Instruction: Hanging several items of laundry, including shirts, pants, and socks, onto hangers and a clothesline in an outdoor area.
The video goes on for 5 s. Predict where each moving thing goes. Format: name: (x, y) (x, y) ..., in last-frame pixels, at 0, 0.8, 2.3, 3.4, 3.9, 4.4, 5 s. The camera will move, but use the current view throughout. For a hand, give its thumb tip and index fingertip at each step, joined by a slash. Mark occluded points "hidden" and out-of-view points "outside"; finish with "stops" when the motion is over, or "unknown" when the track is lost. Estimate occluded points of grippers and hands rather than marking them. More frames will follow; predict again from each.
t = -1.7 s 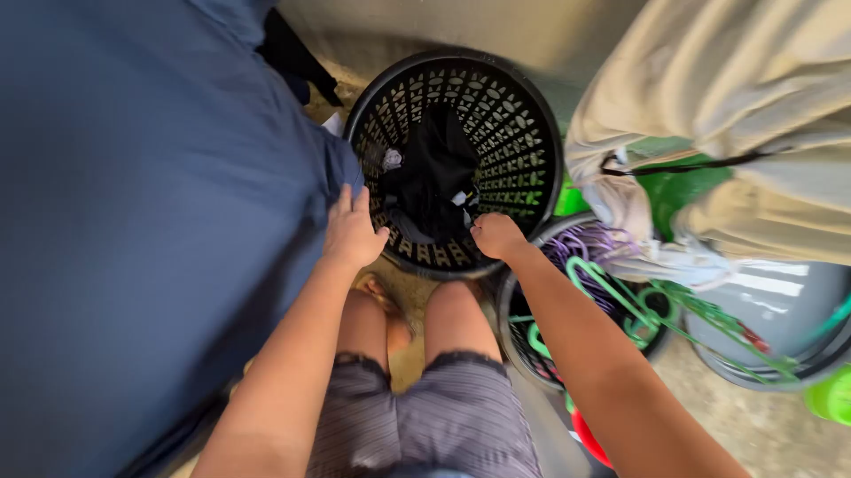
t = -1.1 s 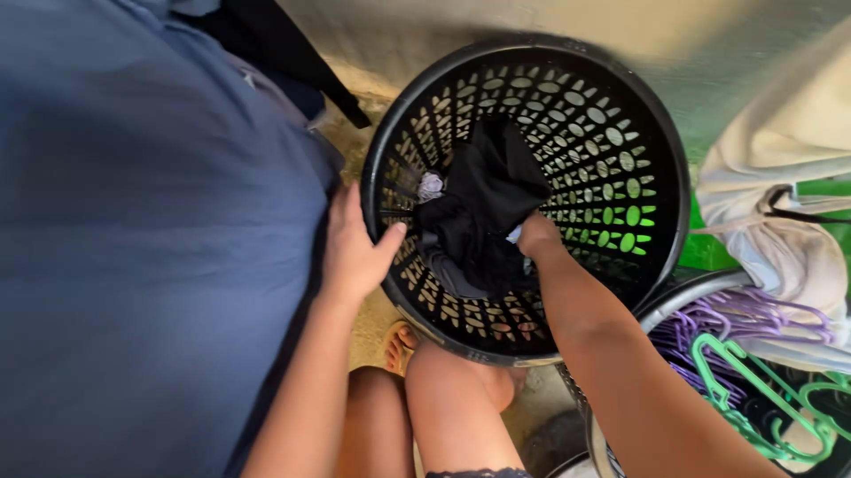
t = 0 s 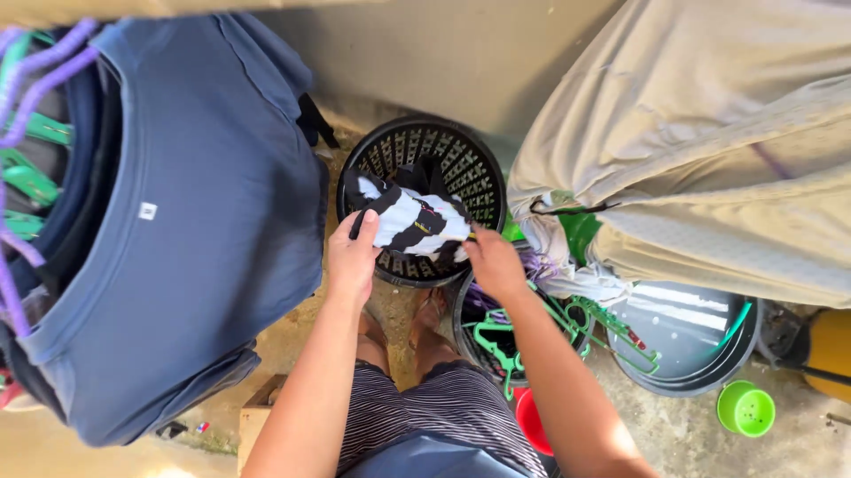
black and white striped top: (414, 223) (445, 276) (463, 281) (430, 280) (407, 280) (469, 299) (417, 273)
left hand: (370, 213)/(375, 210) (434, 262)/(422, 287) (437, 298)/(430, 278) (440, 260)/(447, 259) (366, 248)/(328, 252) (451, 290)/(447, 263) (384, 242)/(356, 231)
right hand: (465, 247)/(468, 226) (478, 235)/(465, 243) (510, 256)/(492, 249) (462, 301)/(452, 280) (465, 285)/(451, 280) (468, 268)/(451, 264) (489, 266)/(472, 259)

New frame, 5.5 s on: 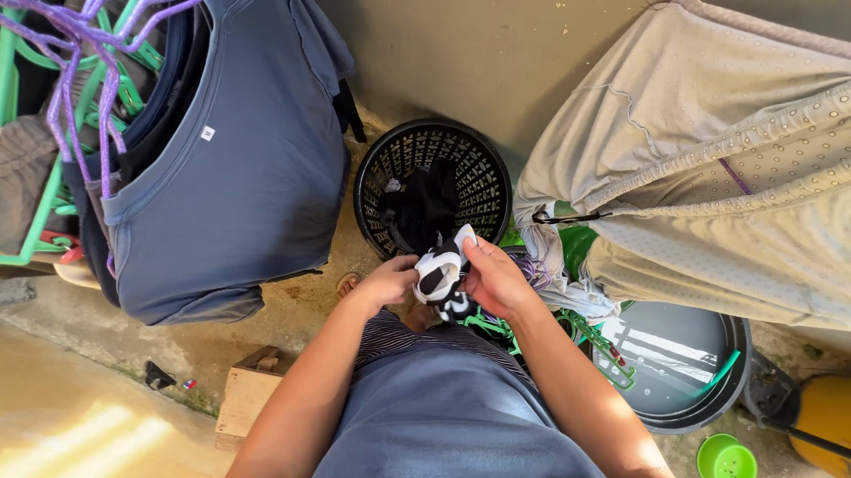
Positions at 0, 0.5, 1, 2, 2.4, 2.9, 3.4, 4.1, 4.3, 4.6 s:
black and white striped top: (443, 276) (438, 248) (436, 229) (442, 196) (421, 211) (439, 240) (449, 243) (462, 235) stops
left hand: (419, 275)/(418, 258) (371, 229)/(373, 234) (415, 230)/(399, 236) (455, 263)/(456, 195) (395, 210)/(382, 149) (438, 291)/(401, 194) (453, 301)/(441, 194) (451, 283)/(454, 196) stops
right hand: (469, 239)/(450, 243) (482, 253)/(485, 231) (495, 228)/(500, 219) (453, 228)/(462, 225) (488, 208)/(474, 216) (483, 207)/(476, 213) (531, 265)/(528, 265) (540, 280)/(561, 280) (539, 273)/(550, 272) (528, 283)/(541, 283)

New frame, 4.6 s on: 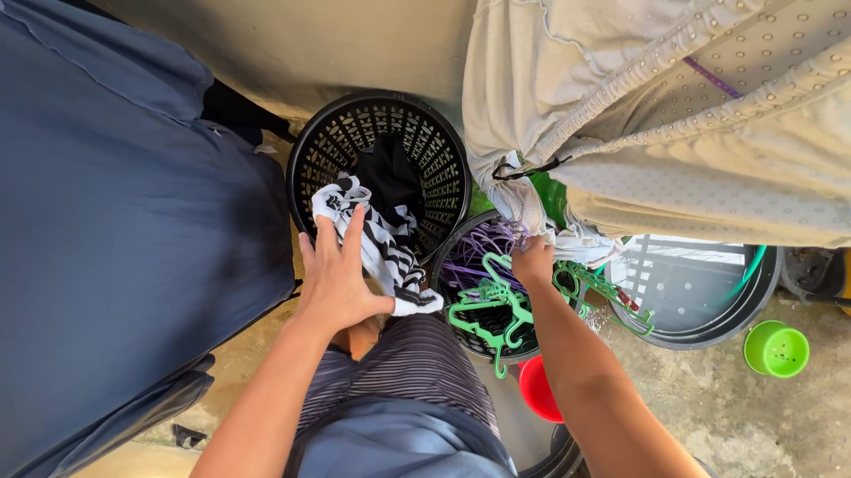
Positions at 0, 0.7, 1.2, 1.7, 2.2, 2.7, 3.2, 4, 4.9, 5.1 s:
black and white striped top: (380, 248) (370, 245) (362, 266) (358, 249) (363, 270) (359, 290) (353, 289) (351, 286) (357, 282) (355, 274)
purple hanger: hidden hidden (484, 314) (362, 290) (477, 224) (467, 182) (412, 176) (337, 201) (335, 213) (351, 210)
left hand: (392, 309)/(355, 206) (389, 303)/(335, 207) (393, 321)/(334, 220) (388, 300)/(397, 278) (406, 339)/(387, 256) (378, 349)/(336, 268) (373, 343)/(318, 254) (387, 330)/(297, 237) (397, 325)/(301, 230) (401, 324)/(307, 230)
right hand: (510, 248)/(525, 241) (528, 257)/(535, 266) (556, 344)/(569, 351) (394, 381)/(392, 329) (451, 174)/(449, 179) (502, 153)/(503, 135) (471, 151)/(441, 157) (410, 242)/(394, 251) (398, 275)/(386, 281) (388, 262)/(381, 265)

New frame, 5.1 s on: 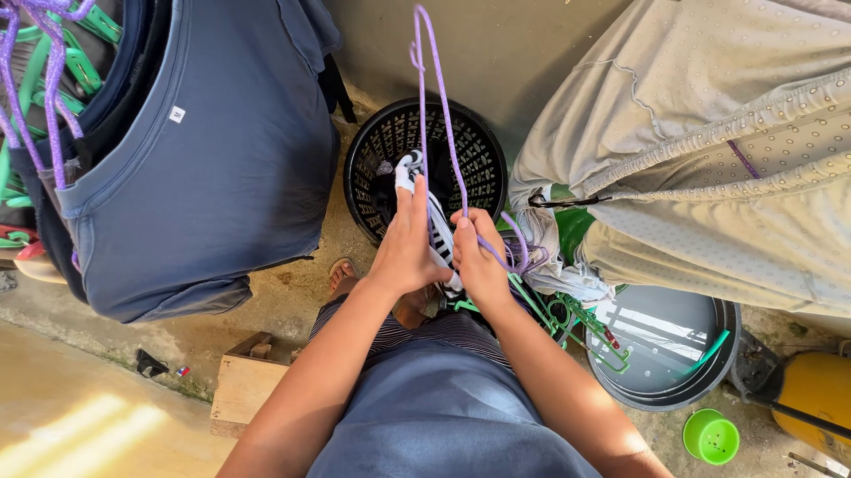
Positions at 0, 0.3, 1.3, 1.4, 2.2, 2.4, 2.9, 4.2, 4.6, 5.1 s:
black and white striped top: (432, 223) (429, 221) (466, 235) (458, 230) (430, 241) (427, 238) (437, 227) (425, 229) (425, 236) (434, 241)
purple hanger: (449, 173) (450, 177) (430, 258) (419, 248) (418, 240) (420, 232) (444, 234) (455, 253) (452, 261) (457, 266)
left hand: (449, 278)/(414, 175) (398, 212)/(371, 145) (429, 218)/(431, 204) (397, 192)/(415, 222) (365, 195)/(387, 218) (398, 204)/(398, 213) (364, 200)/(353, 173) (365, 177)/(334, 171) (357, 174)/(338, 172) (363, 170)/(343, 164)
right hand: (463, 221)/(455, 223) (477, 224)/(470, 228) (474, 296)/(472, 281) (473, 291)/(476, 263) (475, 275)/(477, 263) (487, 278)/(484, 259) (495, 260)/(494, 259) (504, 277)/(514, 283) (501, 301)/(507, 298) (504, 304)/(515, 309)

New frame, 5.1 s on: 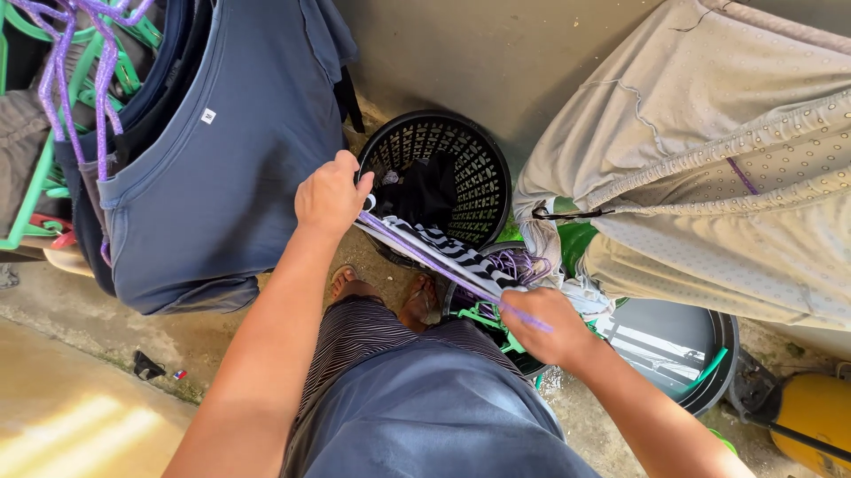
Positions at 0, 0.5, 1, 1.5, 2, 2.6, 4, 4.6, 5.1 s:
black and white striped top: (436, 247) (426, 235) (410, 225) (303, 229) (262, 189) (263, 161) stops
purple hanger: (459, 272) (450, 241) (418, 224) (222, 193) (200, 162) (174, 149) stops
left hand: (369, 175)/(350, 168) (377, 176)/(366, 174) (377, 172)/(351, 144) (261, 182)/(266, 168) (236, 240)/(284, 243) (152, 292)/(206, 249) (243, 330)/(198, 314) (384, 249)/(382, 228) (399, 242)/(399, 227)
right hand: (503, 312)/(513, 317) (478, 267)/(488, 275) (430, 251)/(432, 256) (261, 189)/(256, 166) (167, 122)/(177, 96) (359, 208)/(362, 195) (385, 150)/(394, 143) (474, 261)/(480, 260) (448, 255)/(452, 252)

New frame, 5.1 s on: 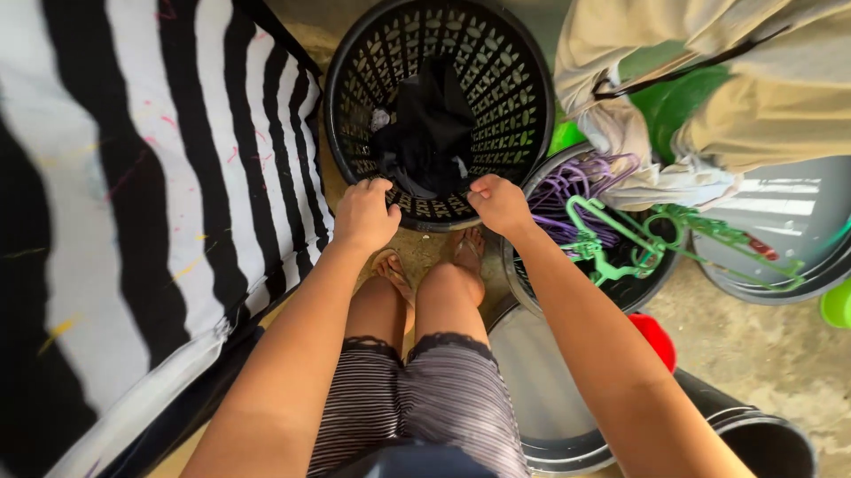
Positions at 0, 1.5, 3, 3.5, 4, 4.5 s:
black garment: (428, 130) (427, 168) (419, 224) (441, 269) (481, 307) (405, 286)
left hand: (394, 207)/(386, 184) (411, 184)/(395, 143) (455, 374)/(451, 350) (408, 329)/(377, 250) (460, 350)/(432, 316) (465, 390)/(437, 356)
right hand: (471, 195)/(476, 187) (464, 182)/(440, 163) (534, 226)/(443, 215) (524, 290)/(464, 229) (527, 303)/(479, 258) (428, 272)/(436, 245)

